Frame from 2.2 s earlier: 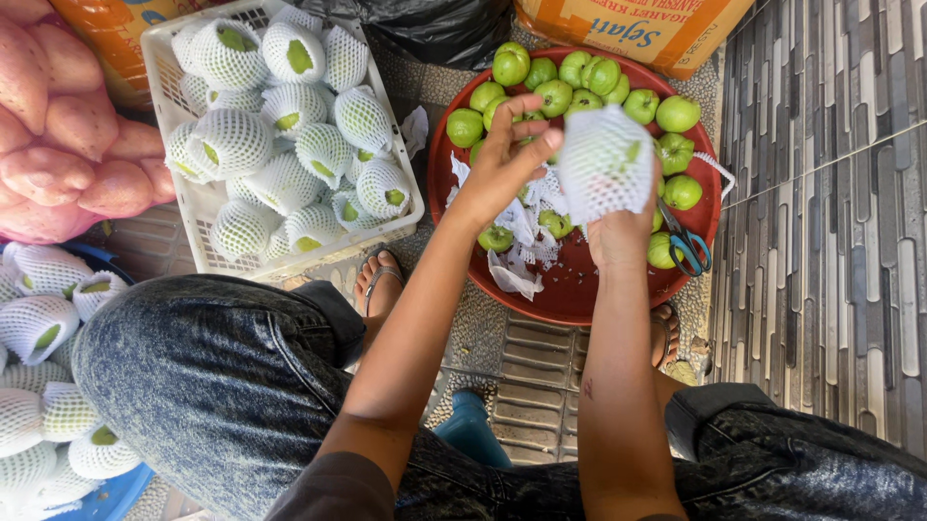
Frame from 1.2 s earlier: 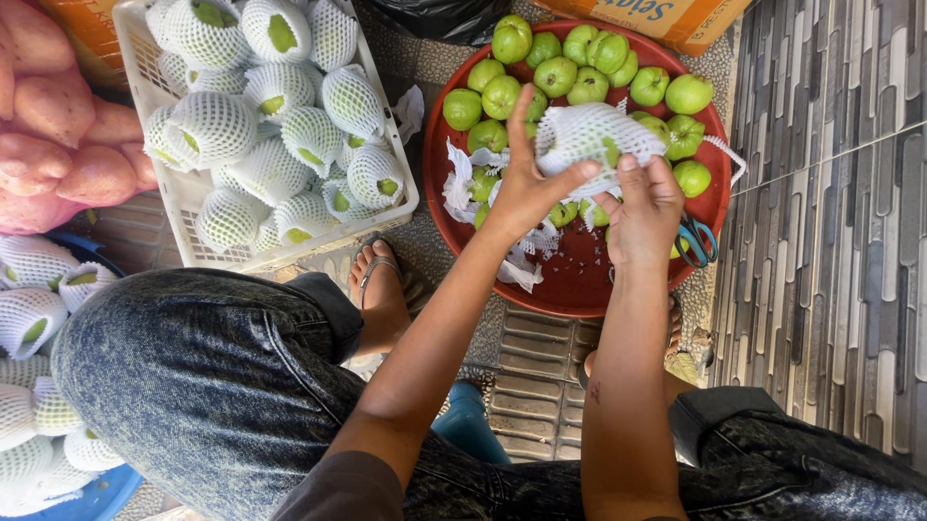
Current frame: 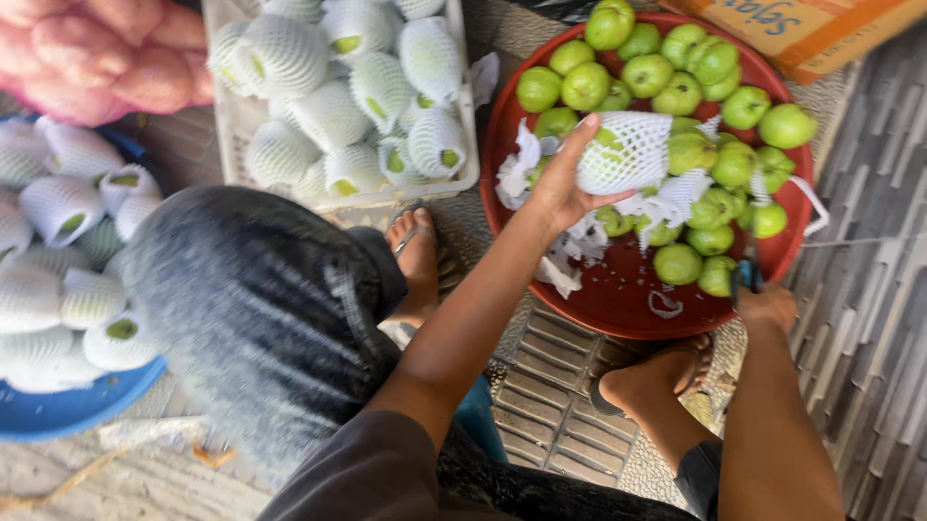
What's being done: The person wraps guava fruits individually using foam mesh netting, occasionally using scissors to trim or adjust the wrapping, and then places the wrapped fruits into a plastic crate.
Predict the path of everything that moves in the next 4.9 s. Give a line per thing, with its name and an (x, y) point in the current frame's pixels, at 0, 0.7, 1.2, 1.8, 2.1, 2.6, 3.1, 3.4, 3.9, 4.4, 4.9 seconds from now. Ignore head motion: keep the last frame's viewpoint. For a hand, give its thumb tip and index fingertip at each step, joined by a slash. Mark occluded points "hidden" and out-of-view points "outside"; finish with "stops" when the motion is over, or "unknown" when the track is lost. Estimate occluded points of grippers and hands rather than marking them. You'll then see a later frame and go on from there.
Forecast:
guava in white foam net: (623, 152) hidden hidden (574, 136) (590, 149) (603, 157) (610, 163) (585, 124) (603, 143) (607, 166) (606, 173)
blue-handled scissors: (747, 269) hidden hidden (619, 249) (620, 252) (625, 242) (640, 236) (637, 250) (628, 244) (629, 233) (631, 234)
right hand: (738, 281)/(749, 286) (654, 236)/(645, 227) (663, 215)/(652, 205) (593, 259)/(589, 244) (600, 259)/(591, 250) (614, 236)/(601, 254) (621, 229)/(607, 252) (622, 250)/(595, 261) (601, 240)/(597, 266) (602, 230)/(594, 244) (605, 227)/(597, 251)

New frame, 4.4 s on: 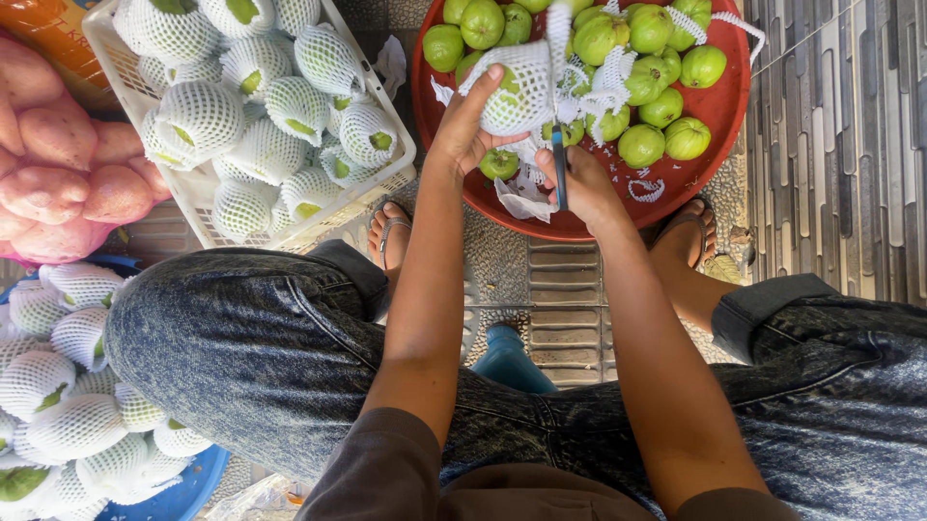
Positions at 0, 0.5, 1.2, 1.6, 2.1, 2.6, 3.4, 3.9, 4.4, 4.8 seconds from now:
guava in white foam net: (511, 90) (516, 96) (494, 76) (491, 83) (504, 97) (401, 34) (165, 38) stops
blue-handled scissors: (558, 140) (560, 141) (535, 147) (536, 148) (554, 142) (640, 158) (622, 180) stops
left hand: (501, 71)/(508, 70) (501, 77)/(510, 77) (497, 81)/(475, 44) (476, 73)/(486, 66) (477, 71)/(503, 85) (384, 14)/(392, 26) unknown
right hand: (539, 152)/(543, 170) (542, 148)/(547, 174) (517, 158)/(535, 189) (516, 159)/(520, 178) (534, 155)/(542, 169) (637, 149)/(633, 171) (639, 136)/(643, 163) (614, 114)/(610, 125) (583, 80)/(577, 88) (543, 76)/(544, 58)

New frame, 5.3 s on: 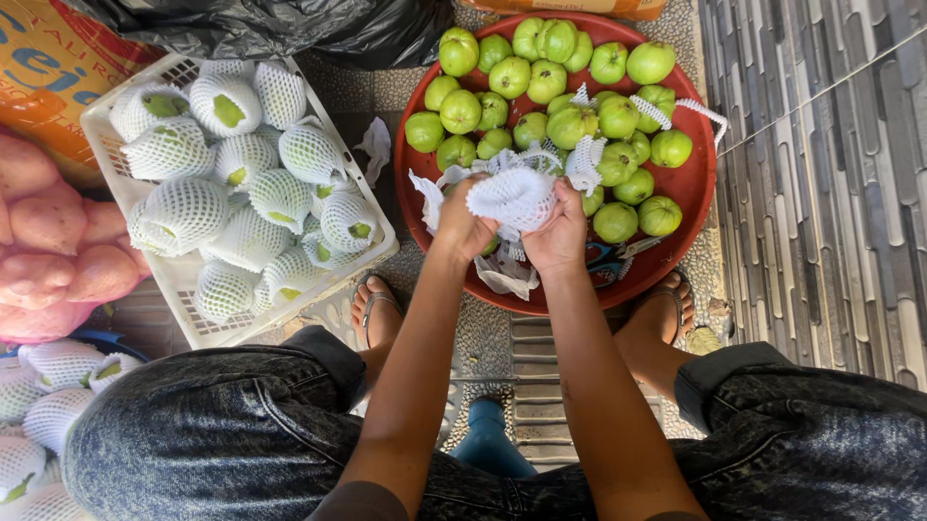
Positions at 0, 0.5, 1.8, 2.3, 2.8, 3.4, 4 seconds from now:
white foam net sleeve: (513, 198) (521, 217) (496, 245) (430, 208) (430, 190) (501, 187) (563, 230)
green guava: (461, 111) (461, 111) (461, 111) (461, 111) (458, 120) (444, 170) (492, 171)
left hand: (478, 176)/(487, 180) (509, 190)/(515, 221) (481, 166)/(497, 183) (432, 172)/(447, 182) (400, 181)/(399, 175) (467, 162)/(469, 168) (544, 194)/(534, 189)
right hand: (559, 181)/(555, 176) (549, 178)/(531, 175) (512, 235)/(479, 225) (504, 142)/(513, 148) (458, 140)/(462, 103) (467, 210)/(462, 160) (499, 191)/(489, 166)

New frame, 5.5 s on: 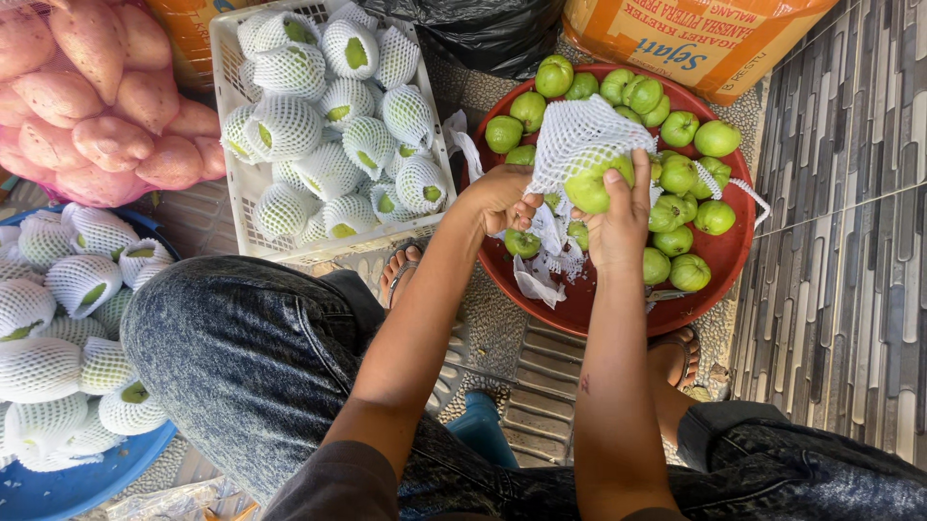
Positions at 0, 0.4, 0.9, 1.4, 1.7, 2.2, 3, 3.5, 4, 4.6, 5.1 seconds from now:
white foam net sleeve: (587, 142) (585, 159) (596, 150) (585, 159) (595, 172) (575, 156) (624, 143) (630, 134) (617, 147) (584, 151) (578, 140)
green guava: (598, 179) (600, 173) (587, 177) (579, 175) (578, 171) (571, 155) (618, 155) (622, 152) (622, 152) (584, 150) (569, 138)
left hand: (553, 176)/(552, 181) (566, 205)/(566, 204) (588, 156)/(583, 136) (582, 146)/(577, 141) (589, 159)/(587, 154) (579, 186)/(552, 114) (623, 167)/(589, 112) (572, 142)/(585, 120) (570, 139)/(569, 123) (595, 164)/(580, 137) (594, 175)/(545, 103)
right hand: (611, 173)/(634, 143) (627, 176)/(628, 144) (569, 193)/(607, 145) (565, 193)/(585, 155) (563, 188)/(601, 162) (608, 183)/(591, 153) (610, 176)/(629, 150) (615, 178)/(633, 149) (614, 168)/(637, 143) (582, 173)/(605, 130) (626, 171)/(609, 143)

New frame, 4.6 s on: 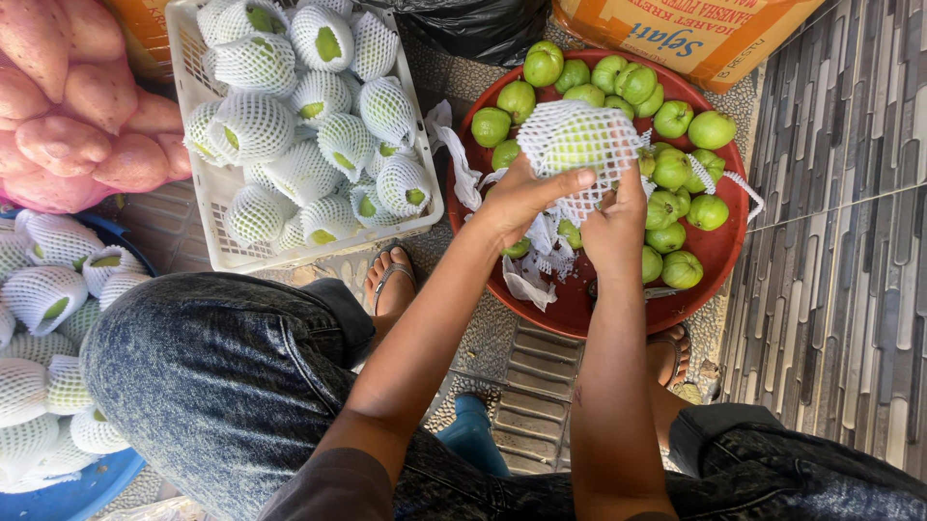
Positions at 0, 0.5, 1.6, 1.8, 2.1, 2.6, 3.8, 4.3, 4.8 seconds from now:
blue-handled scissors: (647, 294) (647, 294) (647, 294) (647, 294) (647, 294) (628, 292) (556, 250) (555, 262) (552, 244)
white foam net sleeve: (579, 152) (572, 140) (563, 166) (554, 166) (562, 167) (570, 190) (546, 159) (542, 159) (526, 155)
green guava: (579, 152) (563, 140) (550, 153) (540, 167) (548, 171) (555, 191) (535, 155) (529, 155) (514, 152)
left hand: (591, 167)/(574, 135) (590, 179)/(537, 100) (574, 153)/(550, 115) (540, 128)/(529, 129) (531, 137)/(533, 147) (564, 162)/(536, 163) (560, 170)/(523, 130) (554, 162)/(518, 131) (540, 160)/(504, 131)
right hand: (576, 175)/(601, 130) (623, 174)/(605, 142) (587, 175)/(583, 163) (656, 212)/(655, 215) (620, 293)/(623, 314) (610, 286)/(654, 299) (549, 263)/(545, 253) (549, 261)/(543, 261) (549, 242)/(534, 243)

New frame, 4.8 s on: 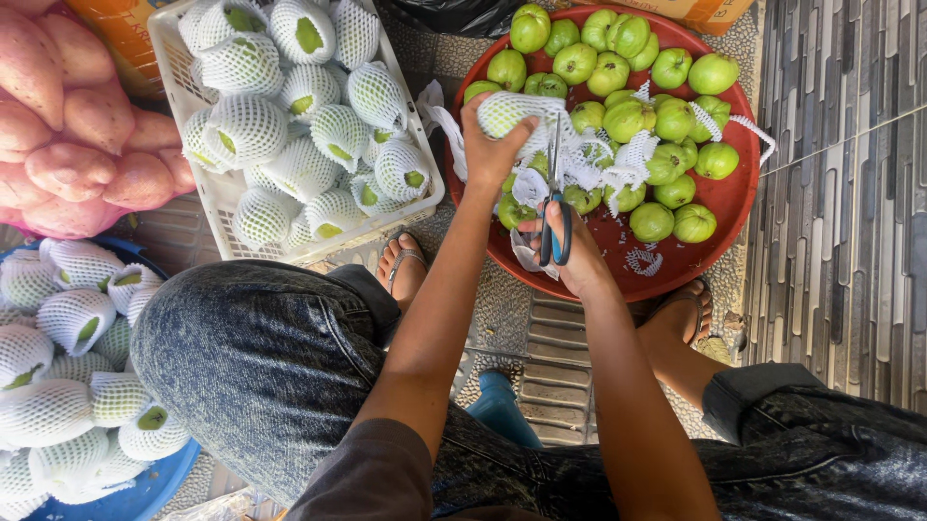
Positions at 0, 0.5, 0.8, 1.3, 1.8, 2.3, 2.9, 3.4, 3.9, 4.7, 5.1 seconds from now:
blue-handled scissors: (555, 205) (581, 181) (583, 206) (587, 178) (601, 170) (608, 161) (577, 174) (597, 159) (584, 239) (762, 161) hidden
white foam net sleeve: (519, 119) (532, 122) (508, 111) (532, 126) (523, 122) (526, 130) (520, 124) (523, 129) (397, 78) (310, 82) (310, 82)
green guava: (507, 117) (526, 122) (502, 111) (526, 126) (518, 121) (521, 128) (516, 124) (519, 128) (392, 76) (310, 82) (310, 82)
left hand: (534, 121)/(494, 97) (552, 135)/(516, 101) (526, 113)/(489, 92) (550, 146)/(515, 98) (536, 132)/(503, 99) (539, 135)/(504, 102) (539, 138)/(492, 94) (540, 145)/(496, 101) (425, 76)/(366, 61) (573, 120)/(595, 85) (619, 153)/(650, 102)
right hand: (551, 203)/(537, 208) (545, 192)/(542, 201) (551, 222)/(533, 224) (540, 197)/(535, 211) (548, 204)/(527, 215) (540, 196)/(534, 215) (515, 205)/(519, 224) (532, 198)/(533, 221) (583, 247)/(594, 264) (733, 233)/(738, 236) (712, 184)/(725, 177)

